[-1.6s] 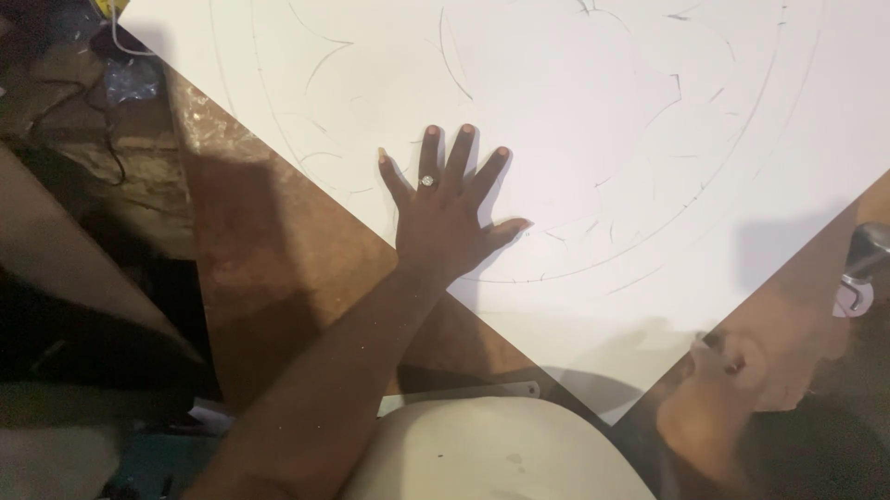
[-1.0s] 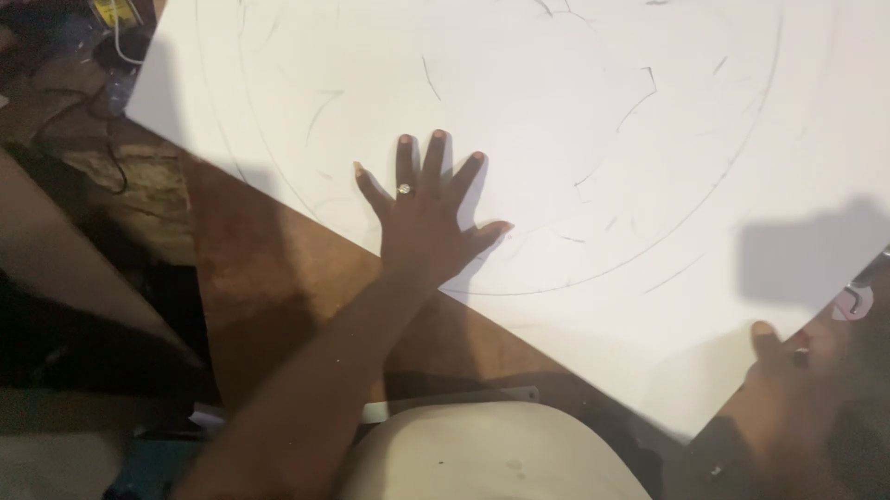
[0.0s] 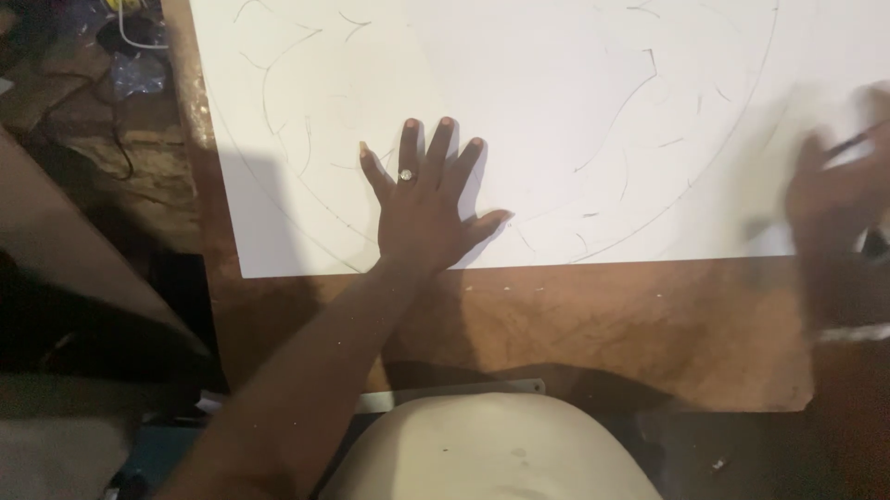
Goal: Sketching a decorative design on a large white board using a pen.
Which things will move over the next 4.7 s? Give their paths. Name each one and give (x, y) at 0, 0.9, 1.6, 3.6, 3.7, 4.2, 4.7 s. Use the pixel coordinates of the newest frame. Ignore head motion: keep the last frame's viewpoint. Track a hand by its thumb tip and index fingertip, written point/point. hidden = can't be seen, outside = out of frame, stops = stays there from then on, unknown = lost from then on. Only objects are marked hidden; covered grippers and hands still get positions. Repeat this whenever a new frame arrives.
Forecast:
large white drawing board: (542, 69) (532, 70) (541, 85) (558, 99) (565, 103) (560, 67) (581, 78)
white paper cutout template: (521, 111) (518, 130) (541, 146) (520, 183) (491, 185) (479, 181) (528, 232)
left hand: (503, 216)/(473, 144) (521, 241)/(479, 174) (549, 255)/(506, 192) (475, 282)/(450, 213) (447, 287)/(426, 218) (434, 276)/(426, 204) (468, 330)/(475, 258)
right hand: (814, 138)/(863, 109) (703, 262)/(730, 246) (739, 238)/(789, 227) (867, 305)/(863, 302) (855, 257)/(855, 256) (682, 253)/(707, 244) (768, 206)/(799, 202)

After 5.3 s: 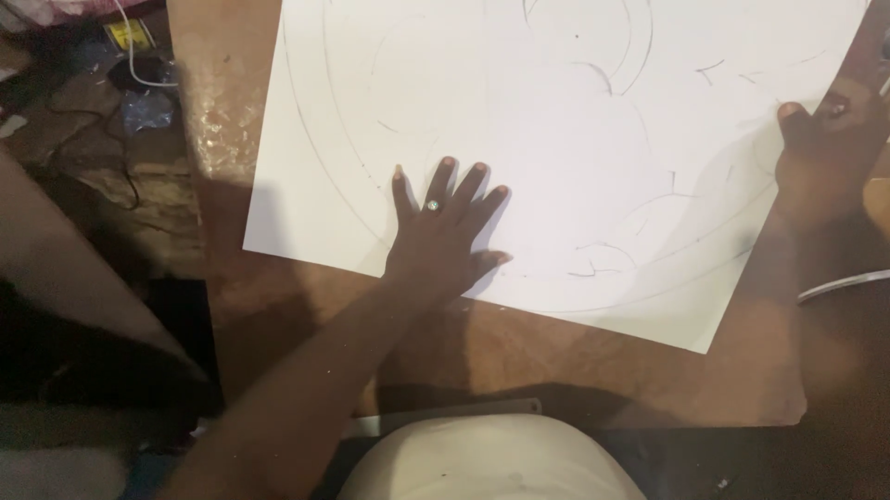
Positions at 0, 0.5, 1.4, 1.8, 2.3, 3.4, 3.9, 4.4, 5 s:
large white drawing board: (549, 118) (544, 129) (543, 143) stops
white paper cutout template: (563, 167) (581, 164) (594, 187) (595, 186) (595, 186) (596, 184) (597, 184) (596, 184) (607, 193)
red and black pencil: (830, 110) (835, 103) (582, 318) (570, 322) (565, 321) (568, 323) (571, 326) (571, 327) (583, 328)
left hand: (505, 256)/(500, 186) (514, 255)/(515, 180) (539, 278)/(534, 206) (539, 276)/(534, 206) (538, 274)/(534, 205) (542, 273)/(535, 205) (541, 274)/(536, 205) (540, 274)/(535, 205) (548, 286)/(548, 221)
right hand: (787, 114)/(814, 97) (788, 113)/(822, 85) (563, 314)/(559, 304) (547, 312)/(551, 302) (546, 310)/(546, 303) (551, 313)/(550, 305) (554, 318)/(553, 312) (555, 317)/(553, 311) (561, 312)/(564, 306)

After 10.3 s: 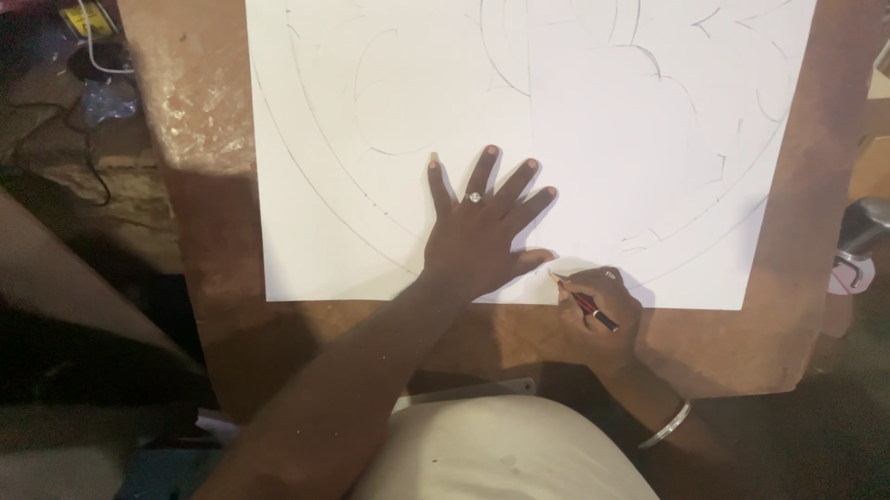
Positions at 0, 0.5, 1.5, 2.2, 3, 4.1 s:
white paper cutout template: (610, 162) (612, 164) (610, 166) (604, 161) (589, 148) (588, 145)
left hand: (550, 260)/(548, 191) (548, 260)/(549, 192) (549, 262)/(546, 193) (546, 255)/(544, 187) (544, 242)/(535, 176) (543, 243)/(534, 172)

